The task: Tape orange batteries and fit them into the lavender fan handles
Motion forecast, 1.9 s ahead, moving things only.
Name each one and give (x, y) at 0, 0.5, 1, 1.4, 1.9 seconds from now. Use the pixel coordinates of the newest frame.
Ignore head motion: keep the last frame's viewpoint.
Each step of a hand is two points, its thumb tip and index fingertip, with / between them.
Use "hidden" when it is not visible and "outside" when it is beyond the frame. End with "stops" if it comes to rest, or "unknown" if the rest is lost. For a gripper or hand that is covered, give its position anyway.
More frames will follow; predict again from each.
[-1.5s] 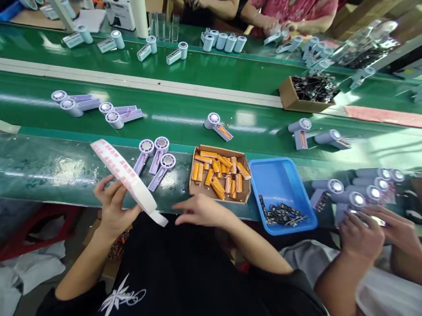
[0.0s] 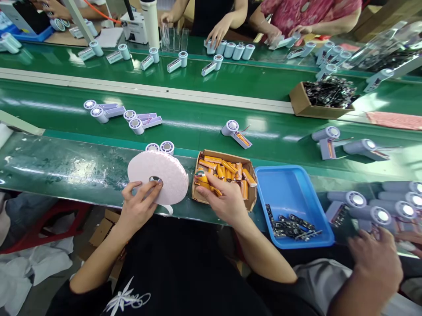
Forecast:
white tape roll: (158, 178) (159, 194) (91, 186) stops
bunch of taped orange batteries: (210, 183) (221, 162) (240, 172) (283, 211) (247, 157)
lavender fan with empty handle: (152, 148) (152, 148) (148, 158) (142, 145) (201, 132)
left hand: (154, 194)/(161, 184) (152, 208)/(155, 193) (135, 176)/(147, 170) (145, 146)/(149, 144) (197, 137)/(199, 132)
right hand: (196, 187)/(195, 177) (225, 161)/(218, 158) (237, 175)/(248, 161) (279, 208)/(292, 198) (245, 161)/(248, 146)

